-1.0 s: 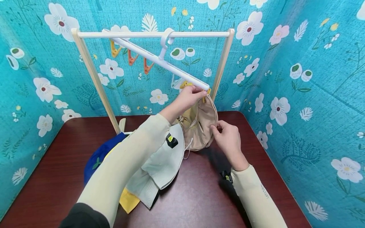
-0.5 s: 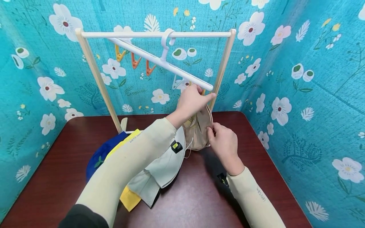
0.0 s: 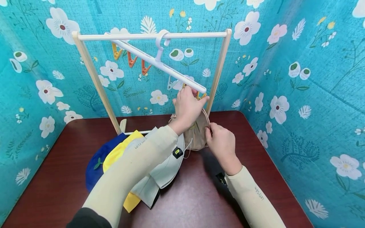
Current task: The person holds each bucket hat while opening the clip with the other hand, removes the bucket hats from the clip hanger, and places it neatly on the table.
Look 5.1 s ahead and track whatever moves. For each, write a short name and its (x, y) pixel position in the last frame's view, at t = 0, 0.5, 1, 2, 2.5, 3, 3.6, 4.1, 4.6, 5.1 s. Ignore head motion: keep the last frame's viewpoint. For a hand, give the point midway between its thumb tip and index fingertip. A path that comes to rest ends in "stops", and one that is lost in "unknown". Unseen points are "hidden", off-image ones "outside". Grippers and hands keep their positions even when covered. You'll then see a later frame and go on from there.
beige bucket hat with straw crown: (196, 130) (197, 129) (199, 128) (200, 126) (200, 126) (199, 126) (199, 126) (200, 127) (202, 128) (204, 126)
right hand: (211, 127) (212, 125) (214, 124) (218, 124) (218, 121) (218, 121) (219, 123) (220, 124) (223, 125) (228, 121)

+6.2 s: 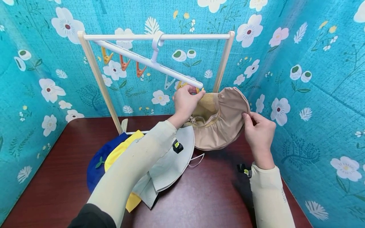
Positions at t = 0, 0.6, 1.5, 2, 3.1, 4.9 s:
beige bucket hat with straw crown: (219, 119) (224, 119) (236, 118) (246, 117) (255, 114) (255, 127)
left hand: (204, 91) (204, 91) (204, 90) (204, 90) (188, 105) (138, 136)
right hand: (247, 114) (257, 112) (275, 111) (288, 110) (294, 115) (299, 129)

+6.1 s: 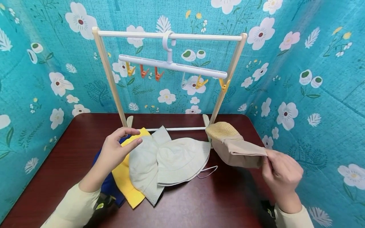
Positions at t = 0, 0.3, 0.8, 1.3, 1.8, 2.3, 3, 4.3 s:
beige bucket hat with straw crown: (235, 146) (226, 148) (216, 147) (205, 147) (199, 150) (199, 152) (200, 155) (199, 158)
right hand: (266, 152) (254, 158) (234, 162) (216, 163) (206, 168) (205, 173) (207, 182) (206, 191)

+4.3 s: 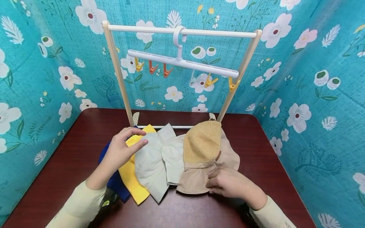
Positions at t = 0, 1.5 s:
right hand: (212, 191) (215, 163)

